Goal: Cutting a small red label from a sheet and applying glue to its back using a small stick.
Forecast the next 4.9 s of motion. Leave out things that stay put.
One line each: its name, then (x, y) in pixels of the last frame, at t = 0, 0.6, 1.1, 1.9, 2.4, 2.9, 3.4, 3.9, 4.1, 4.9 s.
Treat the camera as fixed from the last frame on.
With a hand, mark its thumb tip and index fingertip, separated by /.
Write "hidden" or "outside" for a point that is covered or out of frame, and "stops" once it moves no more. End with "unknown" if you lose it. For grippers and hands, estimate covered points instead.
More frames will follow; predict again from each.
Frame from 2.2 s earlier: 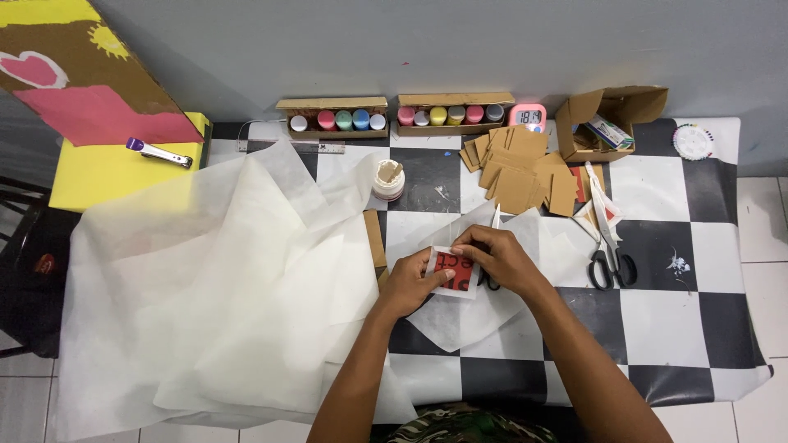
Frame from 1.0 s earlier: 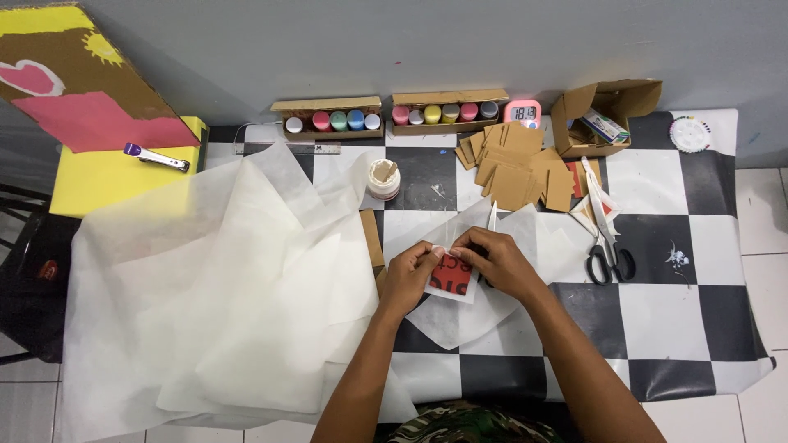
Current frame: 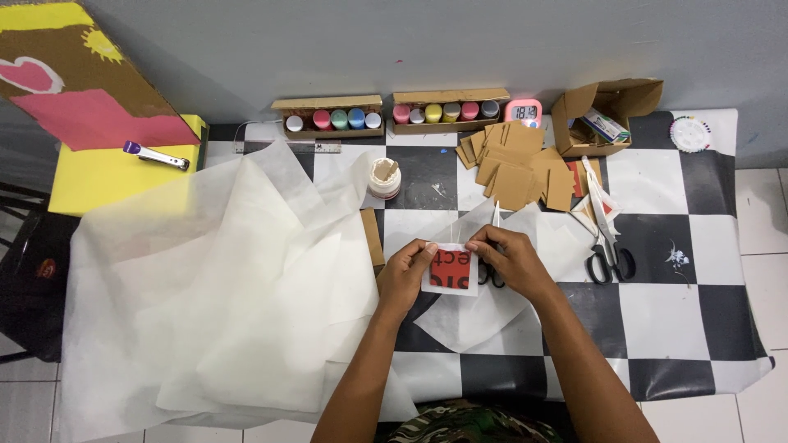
red printed square with white border: (451, 268) (452, 269) (461, 279) (462, 274) (461, 274) (461, 266) (463, 256) (462, 248) stops
left hand: (433, 243)/(441, 257) (435, 246)/(441, 260) (445, 258)/(449, 258) (448, 259)/(450, 256) (446, 260)/(451, 254) (438, 257)/(444, 241) (439, 259)/(444, 236) (445, 266)/(442, 237) (440, 260)/(439, 236) (443, 261)/(434, 224)
right hand: (468, 244)/(468, 249) (463, 248)/(461, 250) (465, 257)/(465, 258) (455, 252)/(455, 250) (456, 249)/(455, 249) (462, 249)/(460, 232) (467, 245)/(468, 225) (471, 244)/(475, 219) (469, 252)/(473, 220) (474, 248)/(479, 216)

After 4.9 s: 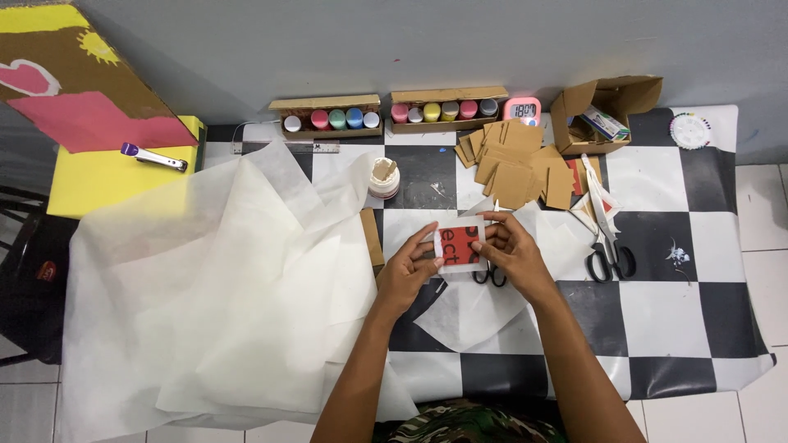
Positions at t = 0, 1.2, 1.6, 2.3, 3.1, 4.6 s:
red printed square with white border: (459, 245) (452, 263) (449, 262) (442, 253) (436, 249) (434, 245)
left hand: (443, 259)/(434, 222) (447, 263)/(450, 245) (447, 264)/(450, 246) (445, 251)/(442, 238) (440, 246)/(435, 236) (437, 243)/(435, 238)
right hand: (474, 246)/(479, 214) (460, 254)/(454, 236) (455, 248)/(451, 231) (460, 247)/(464, 218) (441, 273)/(449, 242) (424, 272)/(426, 274)

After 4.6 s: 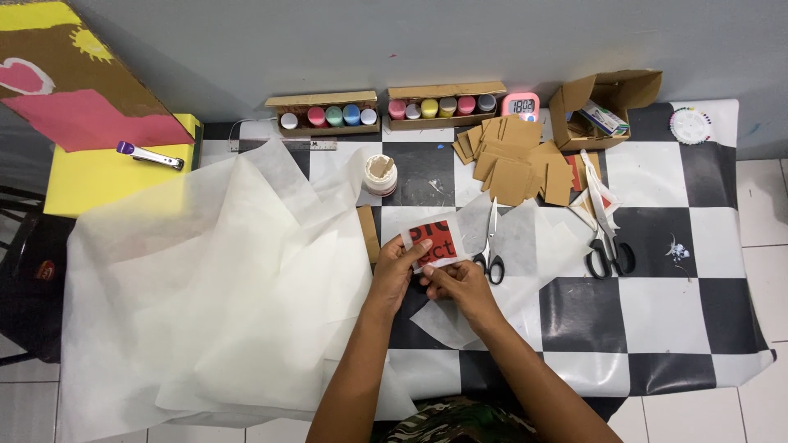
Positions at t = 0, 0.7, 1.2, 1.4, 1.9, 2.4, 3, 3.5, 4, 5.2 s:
right hand: (422, 269)/(424, 271) (433, 263)/(431, 264) (440, 260)/(433, 266) (447, 257)/(437, 266) (446, 257)/(435, 268) (450, 258)/(435, 259) (448, 260)/(433, 257) (447, 260)/(433, 257) (446, 259)/(433, 256) (440, 255)/(437, 268)

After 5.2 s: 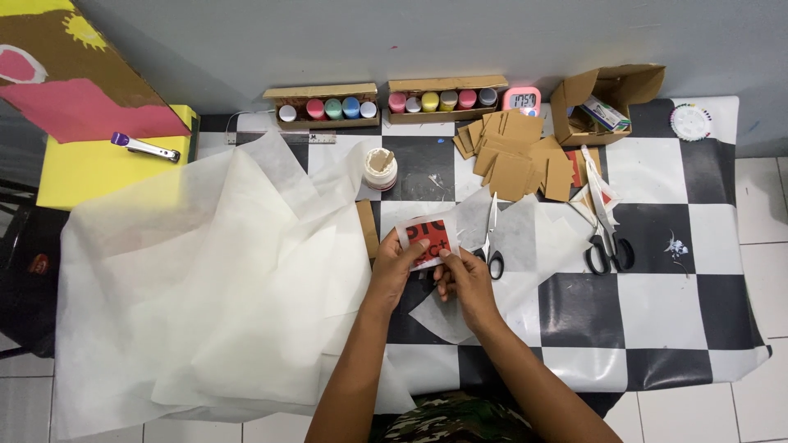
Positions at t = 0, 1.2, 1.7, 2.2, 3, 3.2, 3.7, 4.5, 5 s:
wooden glue stick: (387, 160) (385, 163) (383, 159) (443, 168) (452, 232) stops
right hand: (440, 250)/(436, 264) (386, 158)/(387, 155) (389, 154)/(389, 153) (489, 159)/(486, 157) (487, 231)/(484, 227) stops

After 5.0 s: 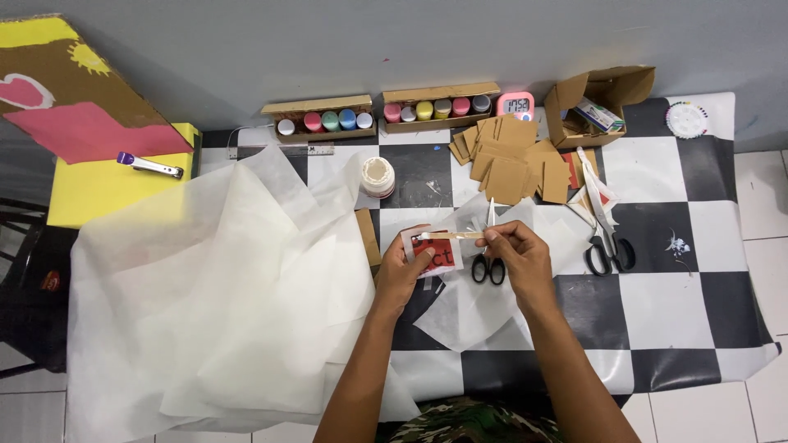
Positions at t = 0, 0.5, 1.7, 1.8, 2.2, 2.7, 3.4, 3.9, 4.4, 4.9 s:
wooden glue stick: (453, 235) (450, 235) (464, 232) (469, 232) (467, 230) (473, 237) (468, 236) stops
right hand: (488, 233)/(485, 232) (485, 233)/(482, 231) (496, 229)/(493, 227) (502, 229)/(498, 227) (498, 230)/(496, 225) (502, 245)/(503, 233) (497, 249)/(496, 235) stops

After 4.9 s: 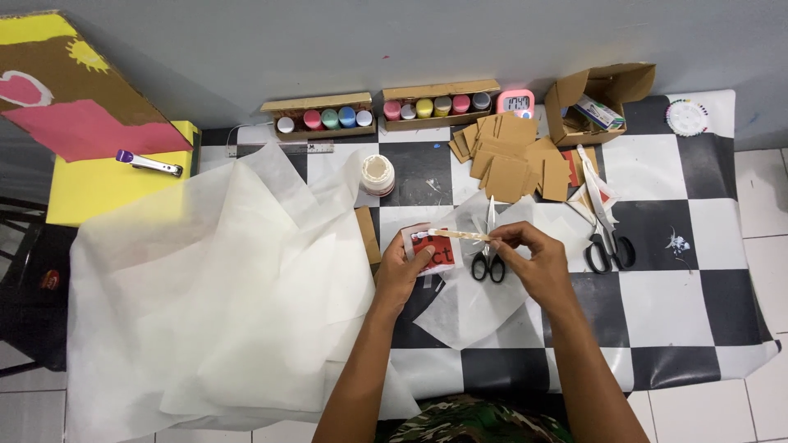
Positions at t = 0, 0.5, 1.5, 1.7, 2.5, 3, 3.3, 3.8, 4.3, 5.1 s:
right hand: (491, 246)/(491, 234) (501, 243)/(501, 230) (504, 244)/(504, 233) (503, 243)/(505, 230) (480, 245)/(478, 233) (478, 245)/(477, 235) (484, 245)/(482, 234) (479, 245)/(475, 236) (478, 245)/(475, 235) (503, 243)/(501, 232)

